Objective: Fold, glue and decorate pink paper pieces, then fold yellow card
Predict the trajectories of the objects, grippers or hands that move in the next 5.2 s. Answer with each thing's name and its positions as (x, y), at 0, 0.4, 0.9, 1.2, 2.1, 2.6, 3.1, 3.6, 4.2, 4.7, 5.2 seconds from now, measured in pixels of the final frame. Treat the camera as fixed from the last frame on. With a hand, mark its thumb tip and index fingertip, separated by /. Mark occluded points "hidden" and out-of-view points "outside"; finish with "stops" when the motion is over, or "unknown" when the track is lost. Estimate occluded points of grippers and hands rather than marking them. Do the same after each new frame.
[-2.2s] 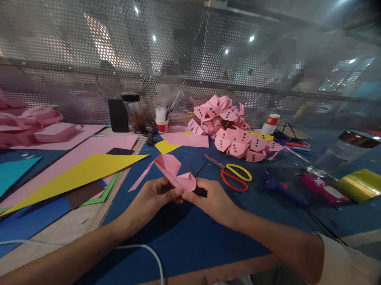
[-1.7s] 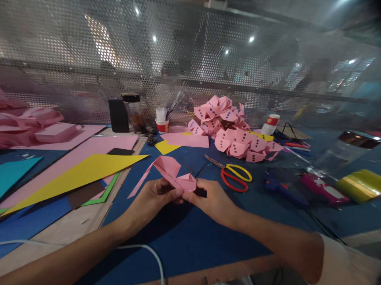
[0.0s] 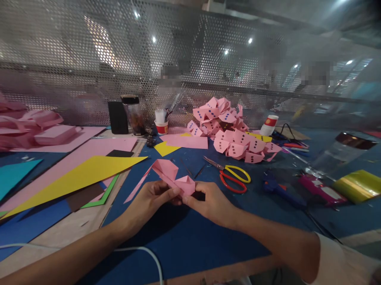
pink folded paper piece: (174, 181) (175, 180) (175, 181) (176, 181) (179, 184) (180, 187) (177, 183) (183, 199) (189, 212) (184, 211) (181, 208)
left hand: (182, 189)/(182, 198) (177, 182)/(181, 195) (177, 182)/(181, 196) (176, 182)/(180, 194) (175, 183)/(180, 190) (177, 185)/(181, 192) (175, 181)/(177, 190) (182, 193)/(178, 209) (190, 207)/(185, 214) (188, 205)/(185, 209) (187, 198)/(189, 204)
right hand: (183, 198)/(182, 202) (186, 192)/(183, 204) (187, 192)/(182, 205) (186, 197)/(183, 205) (185, 207)/(183, 206) (186, 206)/(186, 210) (186, 197)/(187, 210) (195, 185)/(191, 169) (196, 183)/(190, 180) (196, 181)/(194, 185) (192, 184)/(193, 190)

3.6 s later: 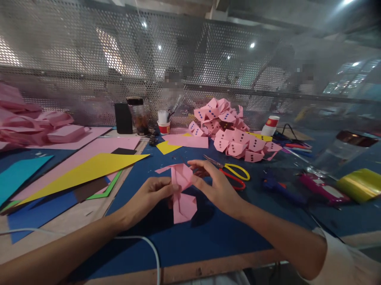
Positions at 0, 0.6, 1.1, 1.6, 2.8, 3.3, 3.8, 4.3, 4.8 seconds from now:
pink folded paper piece: (180, 192) (186, 204) (182, 203) (178, 200) (181, 201) (183, 199) (183, 195) (185, 190) (187, 186)
left hand: (180, 185)/(176, 201) (187, 199)/(183, 206) (186, 198)/(183, 202) (185, 190)/(187, 198) (186, 195)/(182, 202) (186, 194)/(184, 201) (185, 192)/(183, 198) (185, 191)/(186, 196) (185, 188)/(185, 195)
right hand: (193, 178)/(189, 163) (194, 176)/(188, 174) (193, 174)/(192, 179) (189, 178)/(191, 184) (191, 180)/(196, 190) (190, 180)/(199, 192) (195, 173)/(209, 185) (198, 169)/(209, 185) (201, 165)/(212, 180)

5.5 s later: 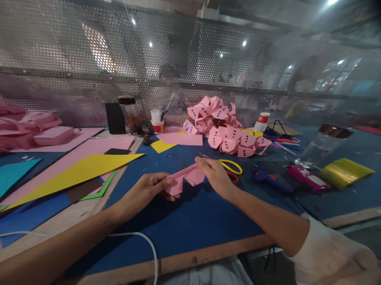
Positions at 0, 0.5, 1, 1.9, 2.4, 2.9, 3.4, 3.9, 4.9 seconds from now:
pink folded paper piece: (183, 176) (179, 174) (180, 175) (193, 193) (182, 200) (184, 222) (176, 232) (172, 237) (161, 238)
left hand: (177, 180)/(177, 190) (177, 179)/(178, 184) (177, 179)/(179, 181) (190, 178)/(194, 176) (190, 181)/(190, 179) (191, 181)/(180, 193) (191, 178)/(188, 182) (189, 177)/(186, 180) (186, 180)/(183, 183)
right hand: (197, 158)/(209, 171) (195, 161)/(190, 164) (194, 165)/(189, 162) (190, 166)/(181, 169) (193, 162)/(188, 160) (189, 168)/(188, 169) (189, 170)/(188, 170) (187, 173)/(186, 172) (189, 180)/(185, 179)

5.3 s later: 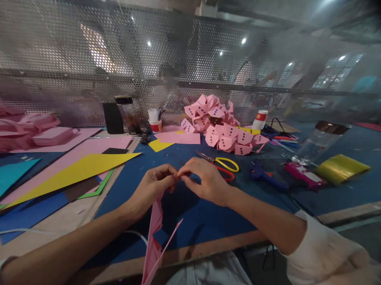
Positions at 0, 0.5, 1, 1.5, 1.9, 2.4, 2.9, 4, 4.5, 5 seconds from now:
pink folded paper piece: (153, 234) (150, 231) (149, 231) (149, 230) (149, 230) (147, 224) (148, 221) (154, 213) (152, 207) (153, 200)
left hand: (180, 177)/(179, 180) (180, 177)/(180, 179) (182, 177)/(181, 178) (181, 176)/(180, 177) (181, 175)/(180, 181) (179, 174)/(178, 178) (180, 173)/(178, 177) (179, 173)/(179, 175) (172, 167)/(174, 169) (167, 162)/(168, 164)
right hand: (185, 177)/(179, 177) (184, 174)/(182, 178) (181, 176)/(181, 174) (182, 175)/(182, 175) (185, 177)/(184, 178) (184, 175)/(184, 174) (184, 169)/(184, 173) (187, 165)/(189, 169) (192, 162)/(187, 161) (175, 198)/(170, 197)

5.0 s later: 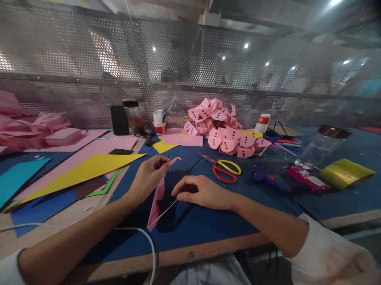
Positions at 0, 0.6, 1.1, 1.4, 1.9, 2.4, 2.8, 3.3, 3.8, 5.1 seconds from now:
pink folded paper piece: (157, 199) (169, 191) (166, 185) (163, 182) (164, 180) (163, 178) (164, 179) (164, 181) (164, 180) (166, 183)
left hand: (171, 163)/(172, 165) (175, 165)/(176, 168) (182, 181)/(181, 183) (179, 178)/(178, 177) (182, 176)/(181, 177) (182, 173)/(181, 174) (182, 175)/(181, 175) (182, 177)/(182, 176) (181, 176)/(180, 178) (182, 179)/(182, 179)
right hand: (179, 198)/(174, 196) (186, 172)/(186, 173) (187, 170)/(184, 170) (186, 172)/(185, 174) (187, 169)/(184, 174) (188, 172)/(186, 170) (187, 175)/(185, 170) (185, 176)/(185, 173) (187, 176)/(184, 171) (185, 176)/(187, 176)

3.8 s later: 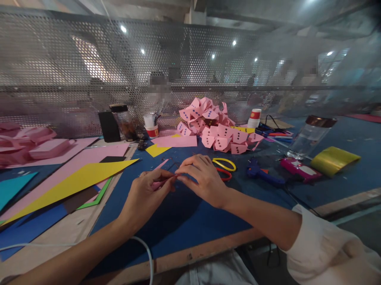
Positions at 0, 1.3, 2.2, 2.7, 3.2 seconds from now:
pink folded paper piece: (157, 184) (160, 187) (159, 186) (163, 190) (162, 190)
left hand: (174, 179)/(174, 180) (175, 182)/(176, 182) (174, 180)/(174, 181) (168, 173)/(173, 177) (146, 174)/(160, 167)

